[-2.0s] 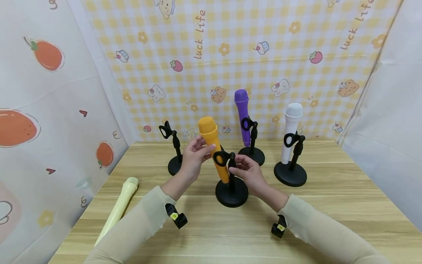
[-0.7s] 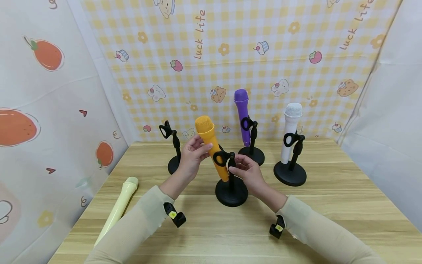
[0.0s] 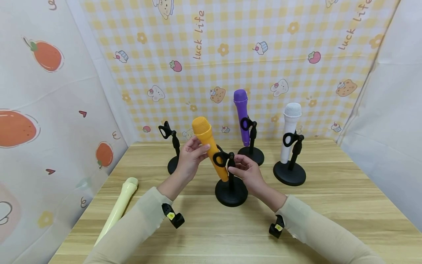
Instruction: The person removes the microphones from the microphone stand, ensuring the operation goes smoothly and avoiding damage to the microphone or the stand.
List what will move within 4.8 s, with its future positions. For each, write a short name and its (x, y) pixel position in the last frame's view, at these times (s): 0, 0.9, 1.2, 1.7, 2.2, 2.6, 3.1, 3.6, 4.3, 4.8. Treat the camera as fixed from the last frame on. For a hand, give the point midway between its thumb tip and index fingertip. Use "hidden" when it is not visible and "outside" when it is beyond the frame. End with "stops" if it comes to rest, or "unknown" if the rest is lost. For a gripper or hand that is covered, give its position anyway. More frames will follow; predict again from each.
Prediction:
orange microphone: (212, 149) (211, 149) (204, 151) (204, 152) (202, 156) (200, 160) (197, 164) (191, 170) (186, 179) (181, 185)
black microphone stand: (231, 179) (231, 179) (231, 179) (231, 179) (231, 179) (231, 180) (231, 179) (229, 177) (228, 167) (226, 160)
left hand: (205, 140) (204, 141) (199, 139) (197, 140) (196, 142) (195, 144) (192, 148) (188, 152) (183, 162) (178, 166)
right hand: (228, 164) (228, 164) (229, 164) (229, 164) (229, 164) (229, 164) (229, 164) (228, 162) (226, 152) (224, 146)

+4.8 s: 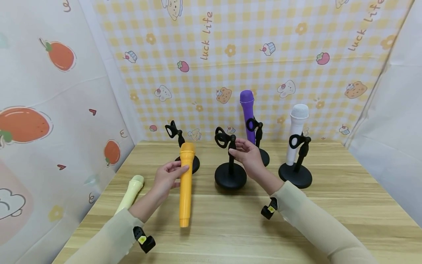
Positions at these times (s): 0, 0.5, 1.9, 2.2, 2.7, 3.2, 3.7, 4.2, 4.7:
orange microphone: (186, 184) (180, 190) (165, 205) (162, 207) (159, 210) stops
black microphone stand: (231, 161) (228, 153) (223, 144) stops
left hand: (184, 166) (178, 171) (164, 185) (162, 187) (159, 192) (158, 193) stops
right hand: (229, 146) (226, 139) (219, 128) (219, 127) (219, 127) (218, 127) (217, 128) stops

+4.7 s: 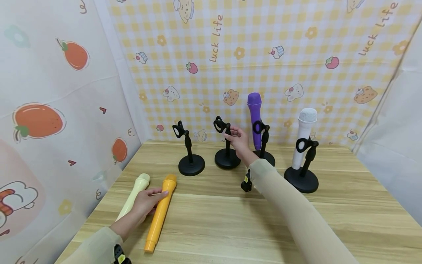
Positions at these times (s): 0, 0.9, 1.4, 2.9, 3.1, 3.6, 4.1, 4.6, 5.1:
left hand: (162, 193) (161, 193) (161, 193) (158, 192) (157, 188) (160, 178) (174, 168) (192, 160) (210, 156)
right hand: (224, 131) (224, 133) (224, 133) (228, 133) (229, 135) (231, 140) (238, 143) (251, 141) (259, 140)

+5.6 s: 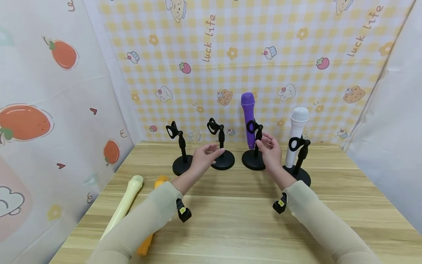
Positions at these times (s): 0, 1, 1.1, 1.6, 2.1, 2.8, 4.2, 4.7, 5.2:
left hand: (219, 147) (238, 122) (239, 120) (242, 112) (245, 108) (247, 109) (245, 107) (244, 108) (242, 111)

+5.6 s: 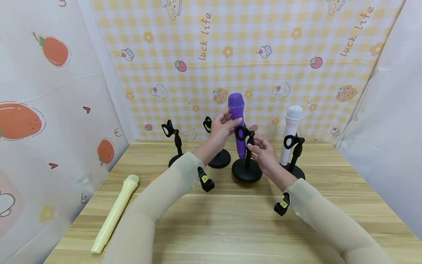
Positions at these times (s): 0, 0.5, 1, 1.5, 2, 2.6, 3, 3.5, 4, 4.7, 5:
purple microphone: (239, 125) (237, 130) (237, 136) (238, 139) (237, 142) stops
black microphone stand: (249, 155) (247, 161) (247, 167) (248, 170) (247, 173) stops
left hand: (236, 112) (235, 118) (235, 123) (235, 127) (235, 131) (235, 134) stops
right hand: (248, 141) (247, 147) (247, 153) (248, 157) (247, 159) stops

